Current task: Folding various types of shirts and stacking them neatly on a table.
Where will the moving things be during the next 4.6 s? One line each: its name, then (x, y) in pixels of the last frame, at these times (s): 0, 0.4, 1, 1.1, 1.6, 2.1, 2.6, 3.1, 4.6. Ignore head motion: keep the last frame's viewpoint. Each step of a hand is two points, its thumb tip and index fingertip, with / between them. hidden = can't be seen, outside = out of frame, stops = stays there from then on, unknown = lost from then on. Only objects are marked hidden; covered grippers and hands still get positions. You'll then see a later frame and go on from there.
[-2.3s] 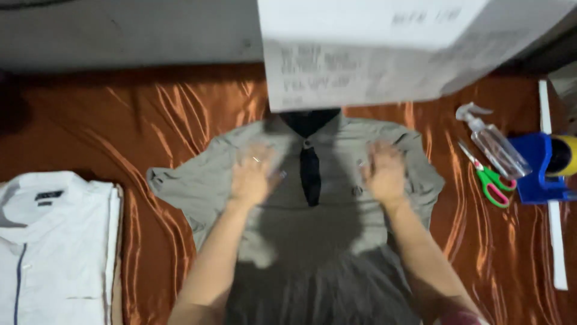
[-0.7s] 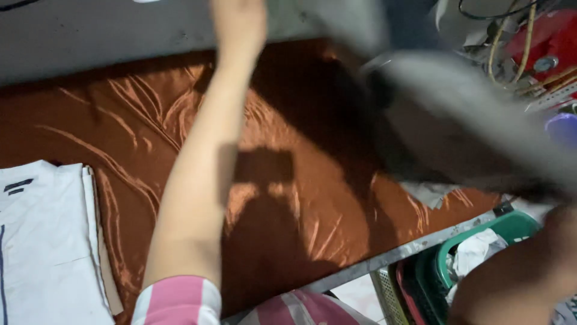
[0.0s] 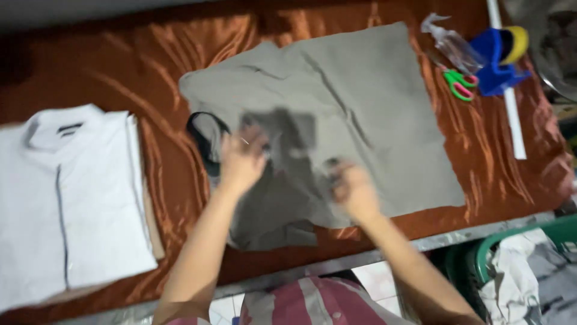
gray polo shirt with dark collar: (329, 135) (290, 138) (277, 149) (278, 154) (291, 166) (294, 152) (300, 168) (290, 153) (282, 137)
left hand: (253, 151)/(254, 139) (175, 210)/(147, 208) (154, 253)/(152, 255) (159, 258)/(155, 259) (210, 115)/(207, 101) (172, 51)/(163, 44) (277, 133)/(261, 112) (315, 209)/(305, 189) (142, 187)/(132, 179)
right hand: (340, 190)/(337, 175) (413, 156)/(426, 146) (424, 174)/(434, 174) (423, 177)/(434, 174) (343, 103)/(347, 90) (319, 82)/(325, 61) (345, 98)/(353, 81) (326, 195)/(321, 174) (427, 141)/(419, 136)

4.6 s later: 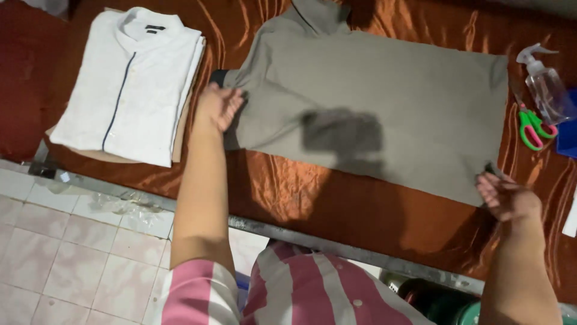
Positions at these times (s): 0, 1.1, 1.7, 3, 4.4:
gray polo shirt with dark collar: (361, 108) (357, 111) (360, 118) (368, 124) (363, 139)
left hand: (226, 92)/(219, 83) (233, 130)/(223, 124) (230, 136)/(218, 128) (281, 114)/(276, 102) (295, 19)/(295, 17)
right hand: (509, 179)/(501, 171) (496, 175)/(498, 178) (491, 183)/(515, 187) (336, 155)/(337, 142) (503, 92)/(517, 83)

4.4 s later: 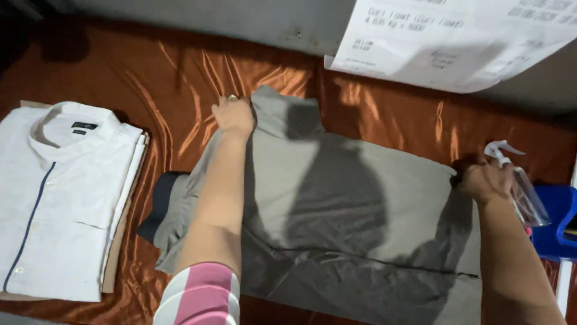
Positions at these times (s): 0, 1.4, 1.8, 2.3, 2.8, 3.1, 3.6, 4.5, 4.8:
gray polo shirt with dark collar: (325, 226) (334, 254) (320, 249) (306, 233) (310, 225) (298, 238) (274, 230) (264, 228) (257, 232)
left hand: (242, 108)/(243, 104) (217, 205)/(211, 204) (247, 214)/(238, 196) (430, 284)/(447, 259) (423, 262)/(425, 239) (336, 223)/(341, 212) (211, 217)/(215, 208) (201, 244)/(187, 214) (184, 257)/(184, 235)
right hand: (460, 179)/(473, 169) (303, 200)/(304, 195) (337, 211)/(336, 204) (464, 271)/(486, 269) (467, 258)/(463, 251) (434, 245)/(430, 219) (220, 257)/(225, 229) (227, 174)/(222, 157) (227, 166)/(226, 160)

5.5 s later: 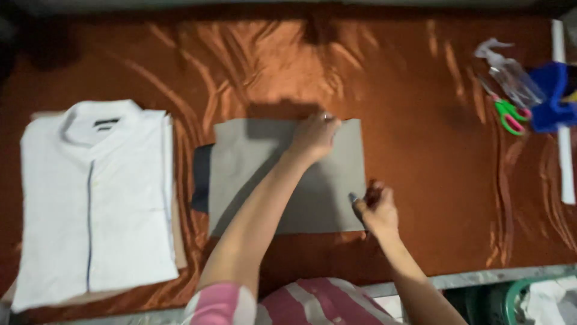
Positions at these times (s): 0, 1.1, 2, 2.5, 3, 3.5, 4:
gray polo shirt with dark collar: (287, 176) (415, 130) (375, 193) (365, 189) stops
left hand: (328, 137)/(333, 127) (344, 163)/(355, 162) (366, 183)/(369, 163) (363, 185)/(363, 181) (367, 192)/(363, 192) (363, 189)/(363, 187) (360, 196)/(359, 191)
right hand: (357, 198)/(372, 187) (455, 206)/(454, 201) (377, 200)/(386, 183) (376, 189)/(374, 190) (374, 194)/(372, 190) (373, 198)/(375, 194) (375, 197)/(377, 195)

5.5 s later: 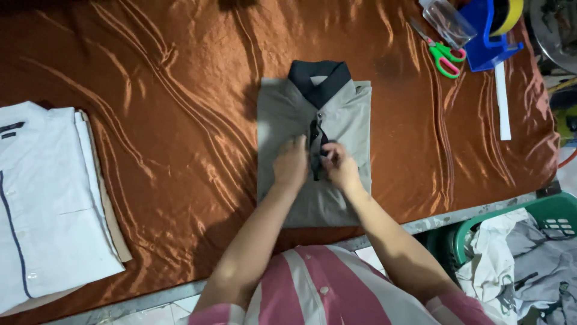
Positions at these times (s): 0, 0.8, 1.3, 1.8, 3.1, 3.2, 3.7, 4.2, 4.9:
gray polo shirt with dark collar: (314, 152) (313, 166) (312, 170) (311, 167) (315, 158) stops
left hand: (305, 153)/(304, 142) (267, 226)/(256, 223) (266, 104)/(253, 115) (255, 98)/(255, 97) (278, 74)/(276, 73) (276, 73)/(276, 73) (276, 73)/(275, 70) (272, 69)/(273, 68) (267, 74)/(270, 72)
right hand: (330, 158)/(329, 152) (365, 222)/(369, 220) (357, 115)/(367, 113) (363, 106)/(363, 100) (346, 66)/(353, 73) (352, 67)/(352, 71) (351, 67)/(348, 66) (346, 75)/(340, 74) (350, 70)/(339, 71)

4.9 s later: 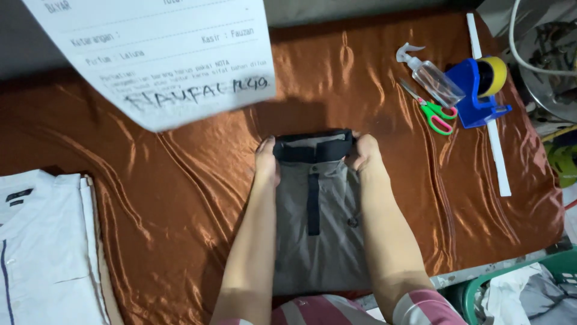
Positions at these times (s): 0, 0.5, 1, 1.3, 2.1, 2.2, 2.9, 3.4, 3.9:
gray polo shirt with dark collar: (317, 215) (318, 215) (317, 217) (316, 215) (316, 203) (307, 191) (90, 317) (171, 261) (163, 251)
left hand: (271, 138)/(274, 134) (285, 147)/(286, 148) (281, 154)/(279, 141) (274, 166)/(271, 149) (289, 154)/(283, 143) (278, 150)/(272, 130) outside (88, 227)/(81, 212) (99, 266)/(88, 269)
right hand: (350, 131)/(340, 131) (341, 146)/(344, 142) (342, 159)/(342, 148) (354, 157)/(352, 147) (335, 155)/(334, 146) (334, 148)/(334, 137) (135, 245)/(119, 192) (189, 189)/(183, 178) (218, 213)/(219, 205)

